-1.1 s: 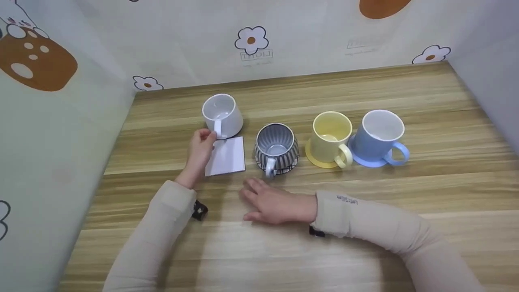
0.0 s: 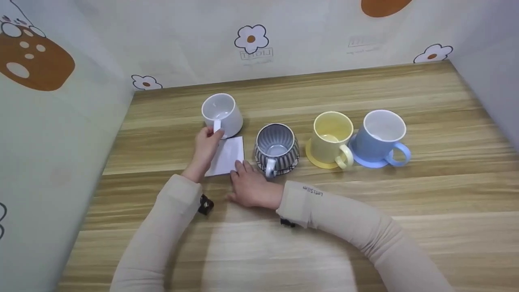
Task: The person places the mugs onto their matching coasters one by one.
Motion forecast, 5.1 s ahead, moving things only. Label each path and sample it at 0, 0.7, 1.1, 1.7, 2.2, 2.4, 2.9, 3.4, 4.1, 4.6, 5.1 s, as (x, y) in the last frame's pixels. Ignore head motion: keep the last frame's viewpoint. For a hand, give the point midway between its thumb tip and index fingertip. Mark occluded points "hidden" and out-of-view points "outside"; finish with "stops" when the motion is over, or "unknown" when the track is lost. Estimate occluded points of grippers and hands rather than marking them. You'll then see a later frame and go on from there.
white mug: (222, 115) (222, 115) (222, 116) (220, 118) (219, 121) (219, 124) (217, 129) (215, 134) (217, 140) stops
left hand: (218, 132) (219, 132) (217, 134) (214, 136) (211, 140) (210, 143) (207, 149) (205, 155) (205, 161) stops

